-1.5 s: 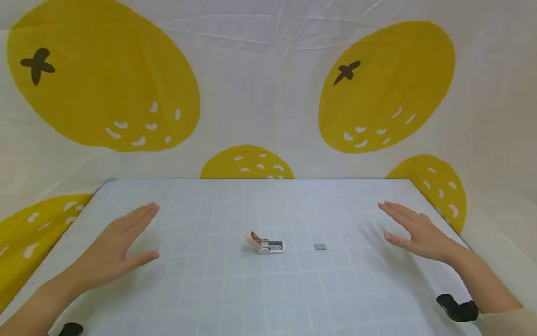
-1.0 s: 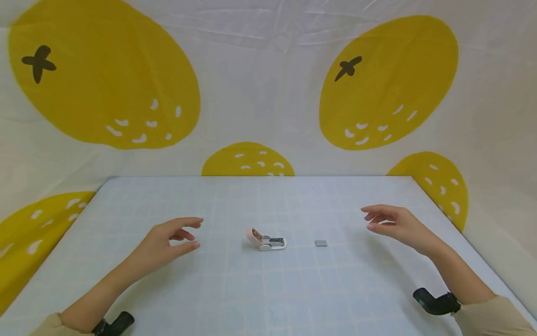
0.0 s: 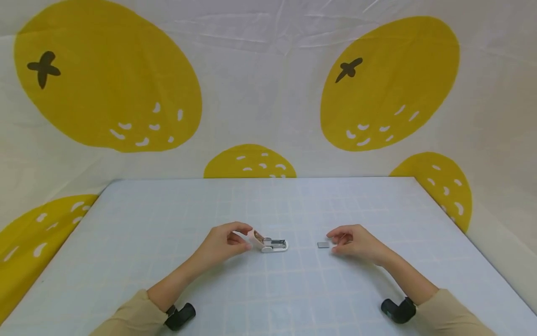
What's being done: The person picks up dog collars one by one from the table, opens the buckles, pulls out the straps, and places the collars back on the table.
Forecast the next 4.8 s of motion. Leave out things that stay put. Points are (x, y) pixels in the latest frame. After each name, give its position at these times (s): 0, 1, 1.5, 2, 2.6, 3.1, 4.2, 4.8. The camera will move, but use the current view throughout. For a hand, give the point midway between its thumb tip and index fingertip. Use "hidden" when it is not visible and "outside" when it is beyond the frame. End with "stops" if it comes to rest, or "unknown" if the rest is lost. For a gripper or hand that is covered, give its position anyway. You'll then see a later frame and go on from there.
silver strip of staples: (323, 245) (323, 244) (321, 242) (320, 237) (313, 234) (302, 234) (282, 238) (278, 241)
right hand: (330, 247) (323, 249) (323, 246) (321, 243) (314, 239) (302, 239) (282, 241) (278, 245)

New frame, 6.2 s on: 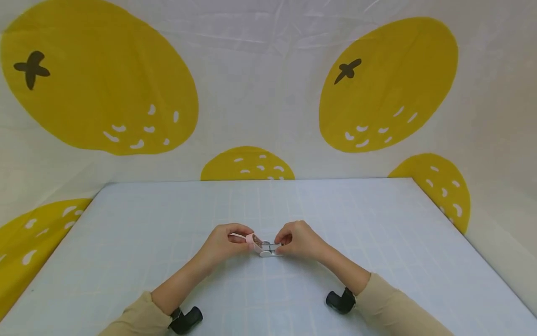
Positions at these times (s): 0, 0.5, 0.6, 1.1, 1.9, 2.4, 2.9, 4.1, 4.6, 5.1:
left hand: (253, 242) (253, 241) (253, 241) (253, 242) (253, 241) (257, 241) (263, 242) (278, 244) stops

